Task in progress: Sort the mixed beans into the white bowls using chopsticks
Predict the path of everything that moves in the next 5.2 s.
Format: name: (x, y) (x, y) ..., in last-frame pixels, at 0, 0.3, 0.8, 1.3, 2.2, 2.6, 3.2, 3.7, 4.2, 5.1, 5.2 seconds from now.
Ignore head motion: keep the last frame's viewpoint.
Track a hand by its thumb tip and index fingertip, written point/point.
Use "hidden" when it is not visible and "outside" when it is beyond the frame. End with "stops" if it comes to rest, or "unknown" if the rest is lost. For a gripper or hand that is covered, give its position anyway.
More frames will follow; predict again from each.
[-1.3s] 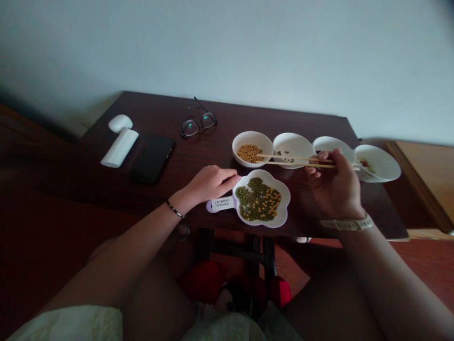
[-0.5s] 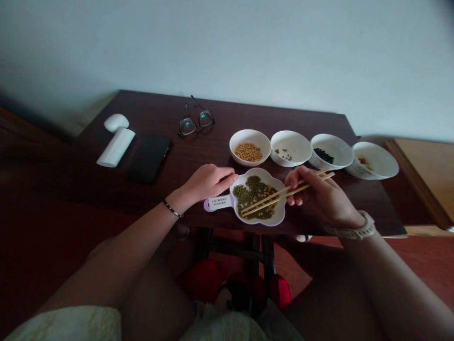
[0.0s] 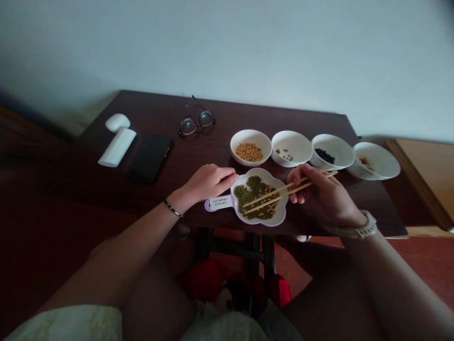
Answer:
pair of wooden chopsticks: (289, 189) (290, 189) (297, 173) (300, 157) (290, 189) (290, 188) (294, 184) (291, 187) (297, 181) (294, 182) (291, 189)
right hand: (302, 164)/(296, 185) (301, 165)/(297, 186) (322, 150)/(321, 168) (331, 144)/(323, 155) (303, 162)/(299, 183) (303, 162)/(299, 182) (311, 156)/(307, 177) (302, 160)/(298, 179) (316, 153)/(314, 173) (315, 151)/(308, 174) (308, 157)/(302, 180)

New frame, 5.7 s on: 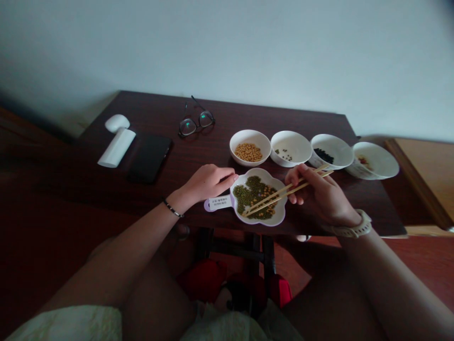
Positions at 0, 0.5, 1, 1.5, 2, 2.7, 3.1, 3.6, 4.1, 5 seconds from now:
pair of wooden chopsticks: (288, 191) (288, 190) (293, 185) (304, 155) (302, 157) (314, 168) (324, 164) stops
flower-shaped dish of mixed beans with handle: (258, 197) (258, 197) (258, 197) (258, 197) (258, 197) (258, 196) (268, 200) (271, 207) stops
left hand: (236, 178)/(226, 188) (236, 178)/(225, 187) (236, 178)/(226, 187) (236, 178)/(225, 188) (235, 180)/(227, 192) (235, 188)/(230, 191) (239, 190)/(235, 198) (242, 192)/(240, 201) (241, 192)/(238, 202) (238, 192)/(235, 202)
right hand: (297, 164)/(294, 186) (298, 163)/(295, 183) (313, 156)/(310, 176) (330, 137)/(332, 151) (336, 137)/(320, 155) (355, 149)/(335, 164) (365, 146)/(351, 164) (372, 147)/(360, 163) (371, 147)/(364, 163) (365, 150)/(355, 163)

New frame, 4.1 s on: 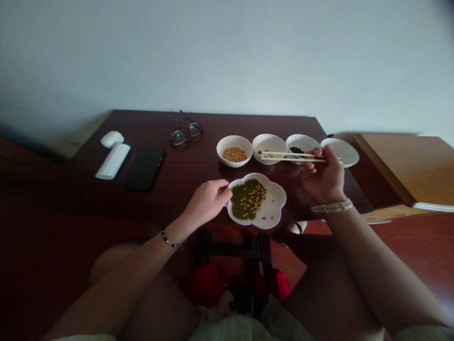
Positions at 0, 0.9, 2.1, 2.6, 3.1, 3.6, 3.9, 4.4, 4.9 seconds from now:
pair of wooden chopsticks: (299, 156) (297, 157) (297, 157) (295, 158) (292, 167) (288, 170) (292, 171) (280, 170) (284, 155)
flower-shaped dish of mixed beans with handle: (256, 201) (255, 202) (247, 194) (246, 194) (244, 191) stops
left hand: (230, 189)/(227, 198) (226, 189)/(225, 198) (223, 186)/(222, 194) (222, 186)/(220, 194) (220, 182)/(218, 191) (219, 182)/(218, 190) (221, 183)/(218, 190) (216, 164)/(210, 176) (217, 164)/(208, 176)
right hand: (326, 141)/(325, 154) (322, 143)/(318, 154) (320, 143)/(318, 154) (320, 143)/(316, 156) (312, 144)/(307, 160) (306, 144)/(294, 164) (305, 143)/(296, 164) (290, 145)/(284, 166) (302, 131)/(301, 146)

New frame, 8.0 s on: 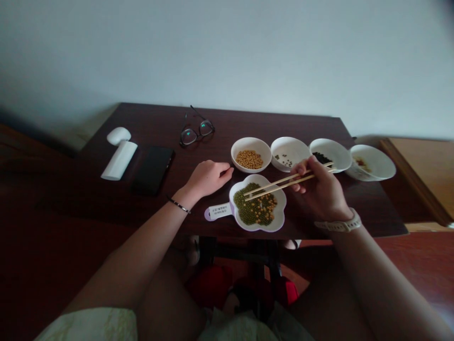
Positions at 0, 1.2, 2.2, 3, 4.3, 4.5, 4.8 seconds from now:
pair of wooden chopsticks: (289, 182) (288, 187) (301, 155) (297, 186) stops
right hand: (311, 155)/(303, 174) (300, 164)/(294, 182) (335, 142)/(327, 155) (317, 161)/(309, 179) (316, 166)/(307, 185) stops

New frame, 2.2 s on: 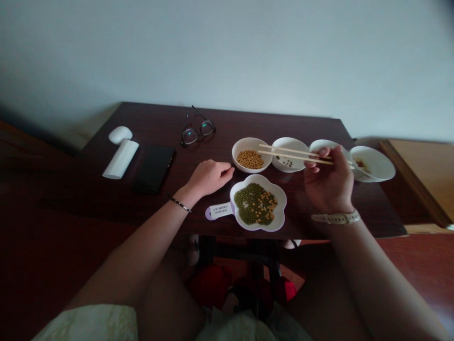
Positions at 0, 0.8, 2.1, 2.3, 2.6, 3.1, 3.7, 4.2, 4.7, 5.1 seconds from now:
pair of wooden chopsticks: (302, 155) (298, 186) (300, 189) (300, 189) (299, 189) (296, 189) stops
right hand: (336, 143)/(328, 155) (317, 162)/(309, 179) (316, 166)/(307, 185) (319, 165)/(309, 184) (316, 166)/(308, 183) (313, 166)/(303, 183) (304, 169)/(296, 186) (308, 168)/(299, 186) (311, 167)/(303, 184) (309, 168)/(299, 186)

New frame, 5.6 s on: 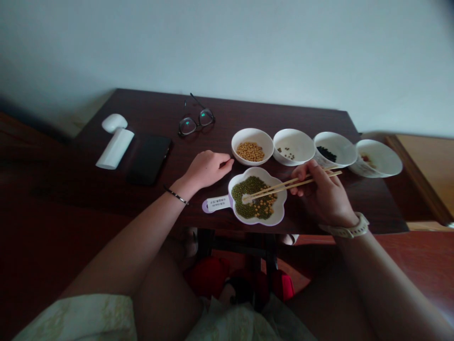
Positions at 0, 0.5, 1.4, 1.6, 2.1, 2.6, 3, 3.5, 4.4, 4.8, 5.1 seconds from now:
pair of wooden chopsticks: (294, 184) (292, 185) (283, 184) stops
right hand: (311, 160)/(301, 180) (310, 162)/(299, 181) (300, 164)/(289, 181) stops

